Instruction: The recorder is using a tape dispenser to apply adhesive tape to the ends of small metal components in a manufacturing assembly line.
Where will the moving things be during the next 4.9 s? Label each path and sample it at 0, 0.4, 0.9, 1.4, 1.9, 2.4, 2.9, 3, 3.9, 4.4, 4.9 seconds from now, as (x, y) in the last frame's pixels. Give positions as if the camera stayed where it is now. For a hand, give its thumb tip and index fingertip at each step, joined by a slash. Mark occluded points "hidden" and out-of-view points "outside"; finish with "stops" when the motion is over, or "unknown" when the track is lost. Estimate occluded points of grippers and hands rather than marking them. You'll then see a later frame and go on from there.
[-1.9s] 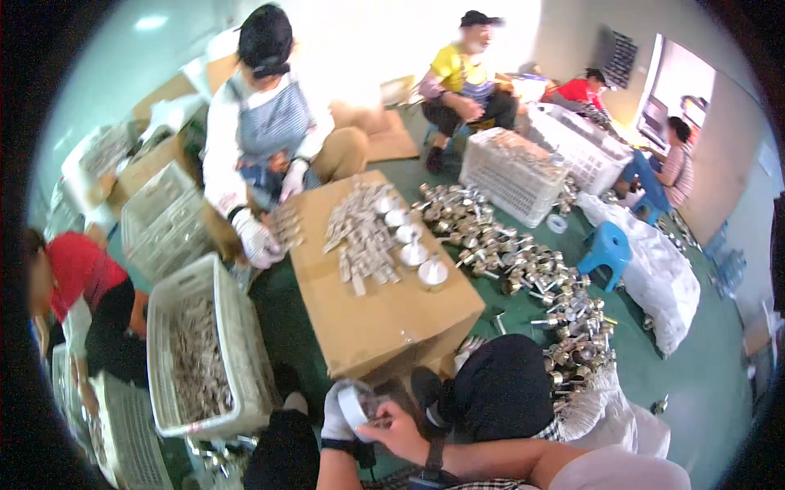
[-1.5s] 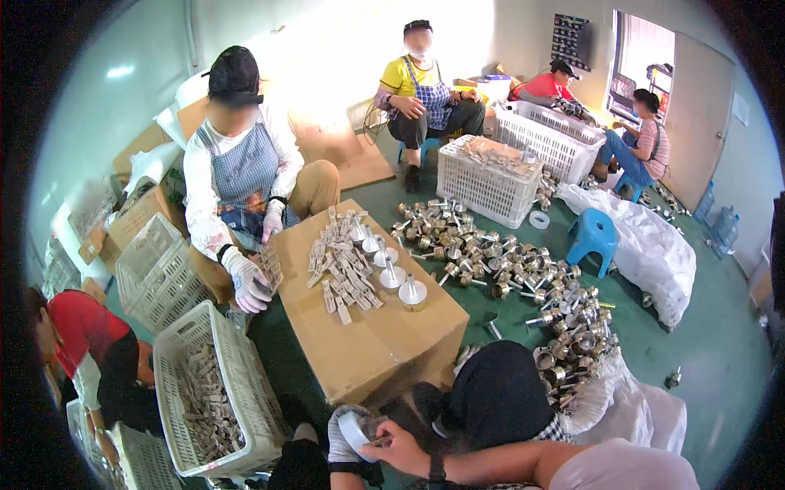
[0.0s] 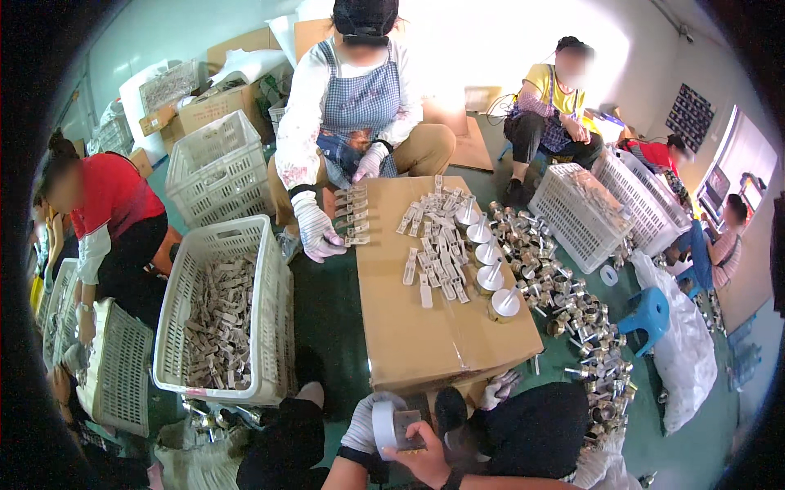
roll of white tape: (388, 429) (387, 428) (387, 428) (386, 428) (386, 427) (382, 427) (378, 426) (380, 426) (363, 400) (379, 392) (370, 393)
left hand: (387, 404)/(396, 406) (383, 402)/(392, 404) (386, 399)/(395, 403) (385, 400)/(394, 403) (383, 401)/(393, 403) (380, 401)/(390, 403) (374, 398)/(387, 404) (376, 399)/(389, 404) (358, 380)/(375, 385) (354, 393)/(364, 400) (354, 398)/(368, 402)
right hand: (386, 449)/(407, 438) (385, 452)/(408, 440) (386, 452)/(409, 441) (386, 452)/(408, 440) (384, 451)/(406, 442) (383, 451)/(406, 438) (379, 451)/(401, 439) (382, 451)/(403, 439) (379, 437)/(394, 424) (383, 434)/(396, 422) (386, 428)/(399, 417)

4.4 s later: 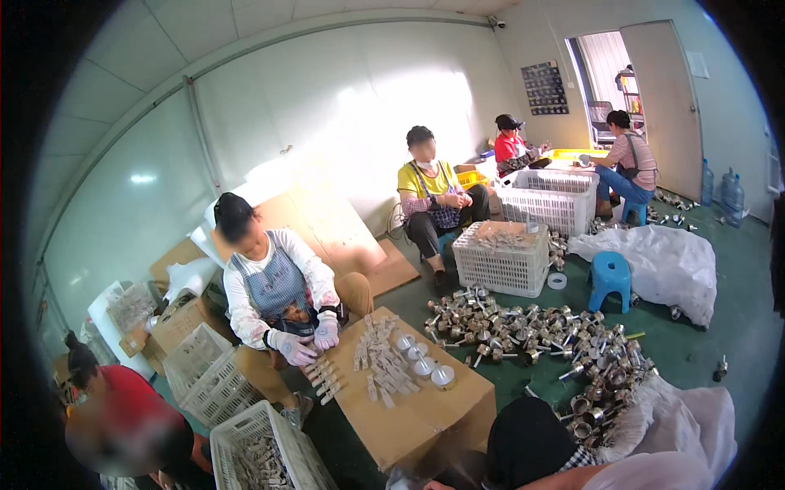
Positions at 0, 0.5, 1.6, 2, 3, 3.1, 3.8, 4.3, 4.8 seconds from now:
roll of white tape: (407, 481) (403, 486) outside outside (430, 487) outside stops
metal tape dispenser: hidden hidden outside outside (440, 484) (441, 486) (438, 489) stops
left hand: outside outside (394, 488)/(408, 486) (401, 481)/(412, 478) (414, 472)/(423, 470) (414, 474)/(425, 472) (410, 478)/(420, 476) stops
right hand: outside outside/(424, 489) outside outside outside/(447, 489) outside outside stops

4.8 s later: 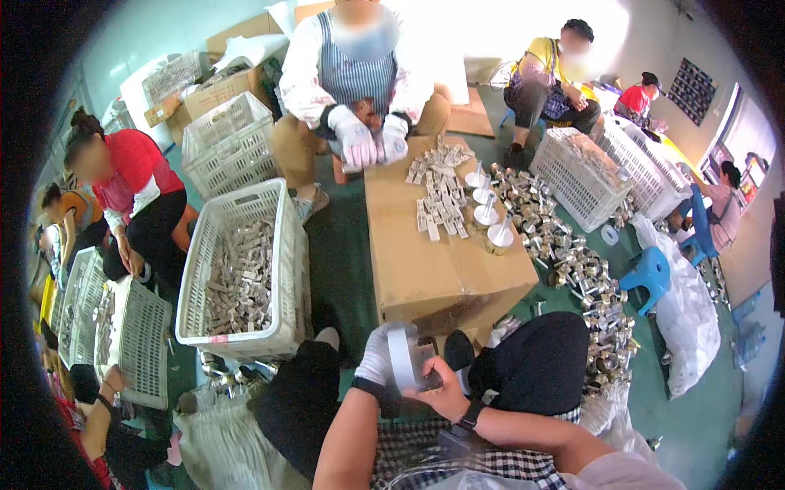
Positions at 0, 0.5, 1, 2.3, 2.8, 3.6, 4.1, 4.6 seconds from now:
left hand: (399, 331)/(406, 331) (403, 337)/(408, 332) (396, 339)/(405, 340) (398, 341)/(403, 335) (403, 341)/(408, 334) (400, 332)/(406, 329) (405, 345)/(407, 337) (412, 351)/(411, 339)

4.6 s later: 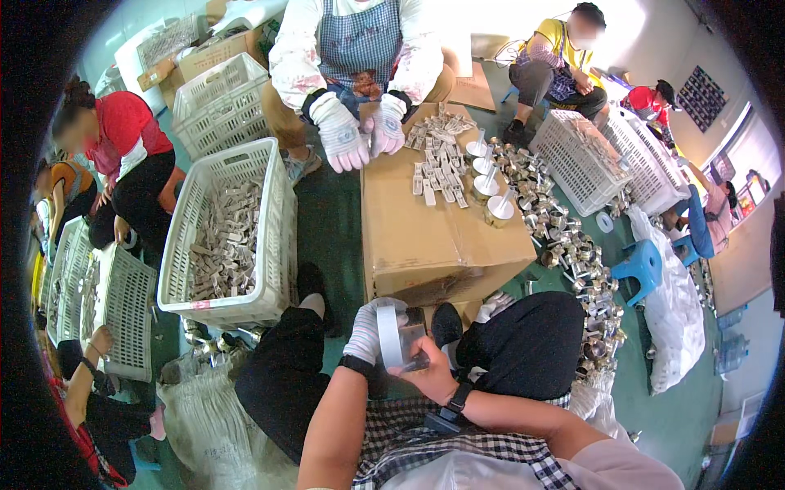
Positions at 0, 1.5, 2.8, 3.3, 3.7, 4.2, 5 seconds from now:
roll of white tape: (391, 337) (398, 340) (424, 351) (384, 232) (381, 219) stops
metal tape dispenser: (413, 345) (443, 330) (438, 279) (326, 327) (320, 309) (278, 305) (297, 283)
left hand: (401, 320)/(401, 308) (398, 315)/(404, 311) (424, 329)/(430, 326) (377, 191)/(391, 195) (377, 185)/(385, 185) stops
right hand: (393, 374)/(417, 359) (431, 339)/(450, 325) (426, 296)/(440, 288) (342, 381)/(323, 336) (356, 381)/(336, 351) (310, 383)/(290, 353) (321, 366)/(302, 330)

